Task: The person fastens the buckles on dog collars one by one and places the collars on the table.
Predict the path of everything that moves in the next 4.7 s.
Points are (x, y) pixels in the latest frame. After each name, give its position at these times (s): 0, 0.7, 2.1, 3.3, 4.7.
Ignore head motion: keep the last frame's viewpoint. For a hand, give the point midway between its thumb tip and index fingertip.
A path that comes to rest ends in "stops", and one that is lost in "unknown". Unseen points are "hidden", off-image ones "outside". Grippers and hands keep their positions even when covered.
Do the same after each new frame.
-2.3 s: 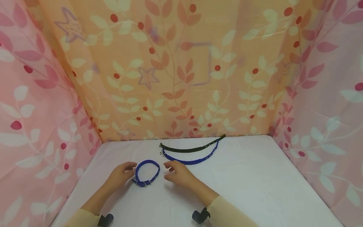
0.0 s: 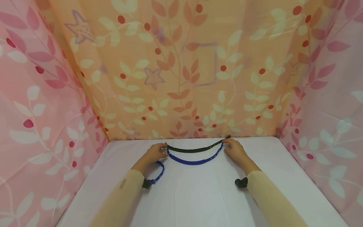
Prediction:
blue dog collar: (195, 163) (196, 166) (197, 173) (201, 177) (203, 175)
left hand: (166, 151) (168, 153) (166, 154) (168, 155) (165, 162)
right hand: (224, 146) (223, 144) (223, 152) (233, 159) (237, 154)

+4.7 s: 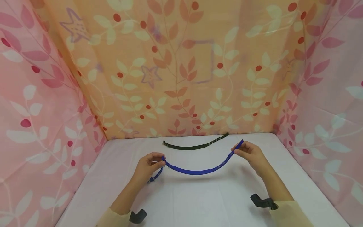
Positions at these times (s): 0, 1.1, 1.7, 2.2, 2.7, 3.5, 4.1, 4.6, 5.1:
blue dog collar: (200, 172) (197, 185) (195, 182) (195, 187) (195, 185) (195, 193) (195, 187) (190, 184) (193, 185)
left hand: (164, 160) (170, 164) (181, 171) (188, 180) (187, 179) (187, 180) (187, 180) (182, 176) (176, 170)
right hand: (234, 150) (213, 160) (198, 173) (192, 182) (193, 180) (190, 183) (196, 183) stops

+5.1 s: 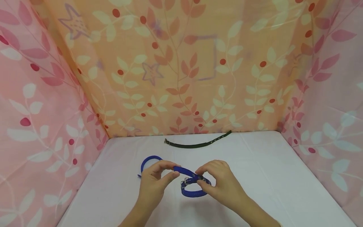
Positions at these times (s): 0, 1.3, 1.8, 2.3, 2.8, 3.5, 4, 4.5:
blue dog collar: (194, 185) (196, 186) (197, 189) (197, 195) (197, 199) (191, 197) (189, 195) (188, 188)
left hand: (177, 169) (194, 184) (195, 184) (195, 185) (195, 189) (190, 183) (191, 183) (188, 182)
right hand: (196, 180) (194, 177) (193, 178) (197, 178) (196, 180) (205, 180) (204, 182) (196, 180)

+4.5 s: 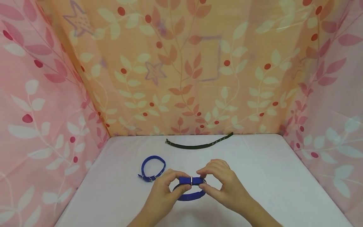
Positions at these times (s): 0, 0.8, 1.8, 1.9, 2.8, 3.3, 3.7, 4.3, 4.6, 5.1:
blue dog collar: (190, 189) (197, 187) (196, 184) (196, 183) (193, 187) (193, 187) (194, 190) (195, 187) (193, 188) (192, 188)

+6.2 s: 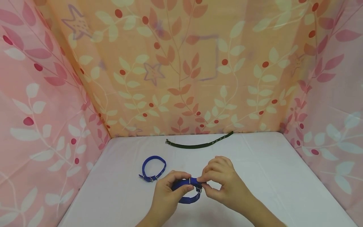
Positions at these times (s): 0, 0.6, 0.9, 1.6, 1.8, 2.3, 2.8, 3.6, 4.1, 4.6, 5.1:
blue dog collar: (188, 190) (188, 190) (189, 188) (189, 183) (189, 181) (192, 177) (194, 171) (196, 170) (194, 170) (193, 168) (191, 165)
left hand: (192, 183) (193, 183) (193, 184) (186, 179) (183, 178) (180, 174) (181, 167) (181, 168) (180, 167) (179, 167) (180, 165)
right hand: (200, 185) (198, 184) (197, 184) (200, 185) (200, 183) (206, 178) (205, 177) (207, 168) (208, 168) (206, 165) (202, 164)

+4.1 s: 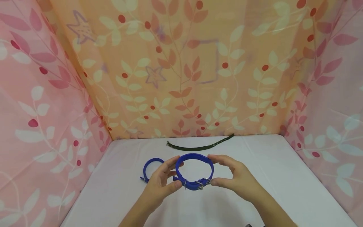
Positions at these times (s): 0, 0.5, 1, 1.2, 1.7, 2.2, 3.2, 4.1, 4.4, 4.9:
left hand: (181, 169) (180, 169) (181, 166) (181, 165) (183, 165) (183, 167) (183, 170) (183, 170) (180, 167) (171, 157)
right hand: (209, 169) (207, 167) (203, 166) (202, 165) (201, 164) (201, 166) (201, 169) (203, 170) (207, 169) (219, 158)

